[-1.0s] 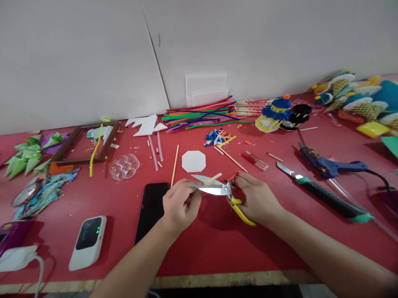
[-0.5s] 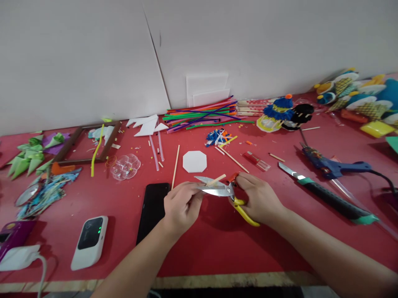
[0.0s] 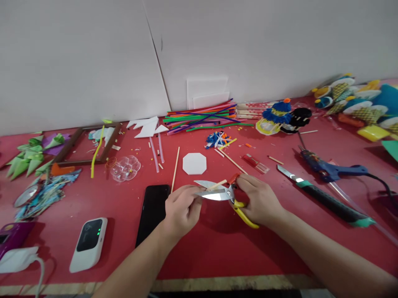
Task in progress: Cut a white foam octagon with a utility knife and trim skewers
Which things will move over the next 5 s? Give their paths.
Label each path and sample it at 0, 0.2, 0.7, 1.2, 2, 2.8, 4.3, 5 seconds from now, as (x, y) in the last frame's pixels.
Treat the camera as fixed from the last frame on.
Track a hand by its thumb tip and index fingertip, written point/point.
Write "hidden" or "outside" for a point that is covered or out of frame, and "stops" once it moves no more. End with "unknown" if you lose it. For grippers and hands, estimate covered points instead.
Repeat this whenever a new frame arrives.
scissors with yellow and red handles: (230, 195) (231, 195) (232, 196) (231, 194) (234, 196) (232, 194) (243, 180) (239, 191)
wooden skewer: (214, 187) (214, 187) (211, 186) (214, 186) (217, 190) (214, 190) (219, 165) (222, 186)
left hand: (197, 193)/(205, 196) (199, 194)/(206, 196) (203, 195)/(206, 192) (201, 194)/(208, 193) (203, 196)/(211, 196) (203, 197)/(208, 195) (197, 183)/(198, 180) (210, 195)/(213, 193)
right hand: (236, 196)/(237, 195) (236, 197)/(237, 197) (237, 199)/(240, 202) (235, 195)/(236, 195) (235, 198)/(237, 196) (236, 196)/(236, 195) (235, 184)/(244, 190) (242, 195)/(250, 197)

